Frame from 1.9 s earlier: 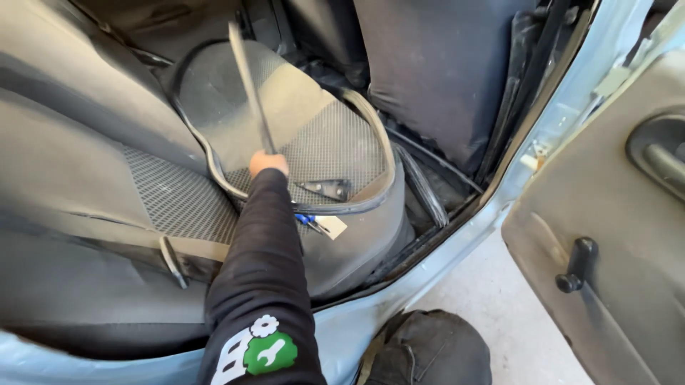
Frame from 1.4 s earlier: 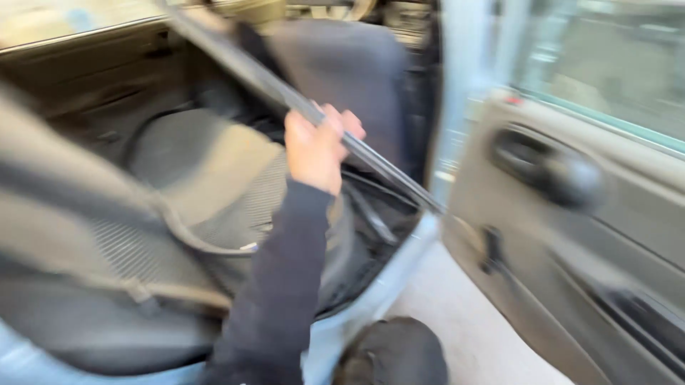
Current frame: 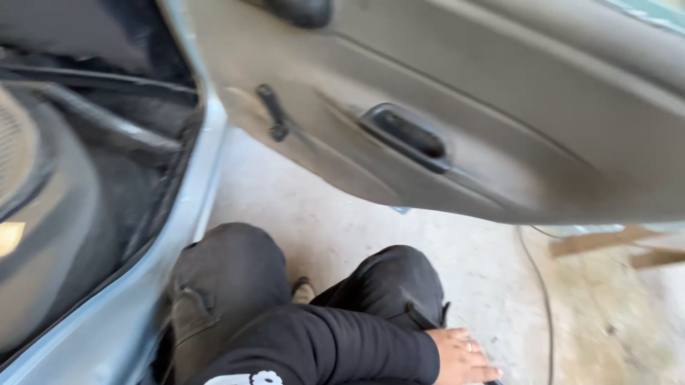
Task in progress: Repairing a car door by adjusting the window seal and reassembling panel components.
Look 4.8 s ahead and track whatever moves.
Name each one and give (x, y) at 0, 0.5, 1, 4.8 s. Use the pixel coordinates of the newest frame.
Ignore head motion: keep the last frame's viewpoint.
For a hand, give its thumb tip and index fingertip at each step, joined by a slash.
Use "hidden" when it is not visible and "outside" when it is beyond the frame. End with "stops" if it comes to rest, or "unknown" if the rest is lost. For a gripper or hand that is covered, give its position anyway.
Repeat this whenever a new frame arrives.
long black window seal strip: (490, 382) (414, 316) (328, 239) outside
left hand: outside/(490, 366) (398, 325)/(417, 302) (314, 230)/(331, 219) outside

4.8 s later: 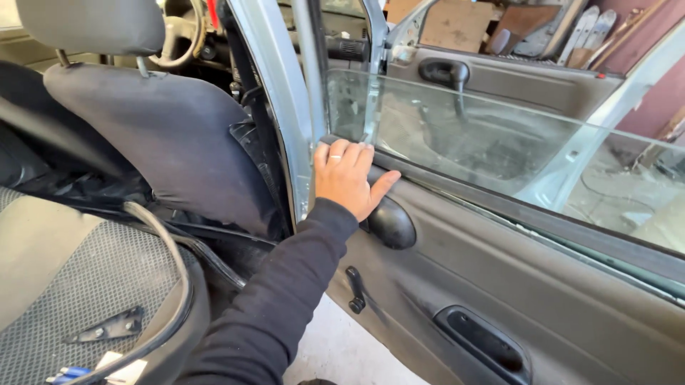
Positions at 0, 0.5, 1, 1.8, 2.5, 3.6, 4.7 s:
long black window seal strip: (492, 203) (482, 203) (505, 217) (469, 212) (481, 203) (557, 238) (563, 236)
left hand: (398, 172)/(373, 147) (413, 188)/(388, 156) (397, 171)/(386, 162) (347, 170)/(317, 127) (453, 228)/(448, 182) (605, 312)/(611, 251) outside

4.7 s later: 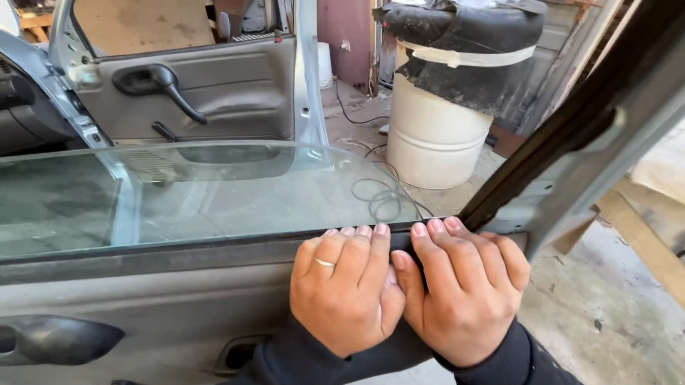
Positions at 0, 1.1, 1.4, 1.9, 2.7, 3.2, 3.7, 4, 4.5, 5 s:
long black window seal strip: (203, 255) (202, 280) (196, 271) (218, 252) (184, 289) (169, 270) (165, 257) (163, 274) (150, 276) (96, 285)
left hand: (386, 263)/(379, 218) (456, 298)/(439, 255) (423, 281)/(415, 224) (420, 250)/(415, 228) (375, 300)/(338, 253) (329, 282)/(291, 250) (284, 270)/(240, 243) (269, 282)/(229, 256) (168, 285)/(105, 267) (38, 301)/outside
right hand: (398, 242)/(412, 224) (511, 274)/(573, 223) (421, 283)/(433, 236) (426, 244)/(426, 231) (413, 329)/(428, 271) (378, 275)/(409, 247) (314, 263)/(338, 248) (295, 283)/(310, 258) (177, 319)/(204, 265) (200, 311)/(217, 263)

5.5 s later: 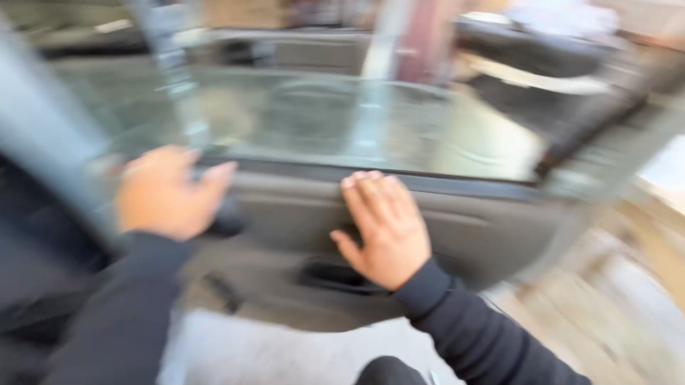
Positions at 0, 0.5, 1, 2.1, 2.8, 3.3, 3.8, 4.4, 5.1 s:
long black window seal strip: (326, 174) (341, 181) (369, 182) (472, 191) (301, 174) (274, 170) stops
wooden-handled hammer: hidden outside outside outside (655, 307) (516, 215) (480, 217) (471, 220) (469, 228)
left hand: (237, 179)/(205, 176) (506, 270)/(509, 201) (549, 232)/(536, 197) (475, 231)/(461, 184) (495, 243)/(468, 184) (491, 242)/(469, 197) (494, 243)/(471, 197) (496, 242)/(472, 195) (491, 251)/(468, 205)
right hand: (346, 231)/(359, 180) (621, 186)/outside (598, 189)/(591, 173) outside outside (617, 281)/(624, 226) (577, 280)/(579, 228) (583, 283)/(582, 232) (571, 282)/(575, 245)

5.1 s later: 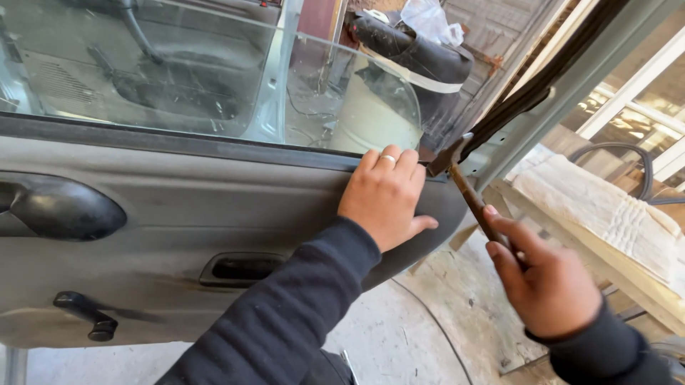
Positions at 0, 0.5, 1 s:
left hand: (430, 227)/(412, 185) (388, 204)/(355, 153) (383, 201)/(355, 152)
right hand: (498, 247)/(499, 216) (506, 255)/(502, 221) (488, 311)/(489, 276)

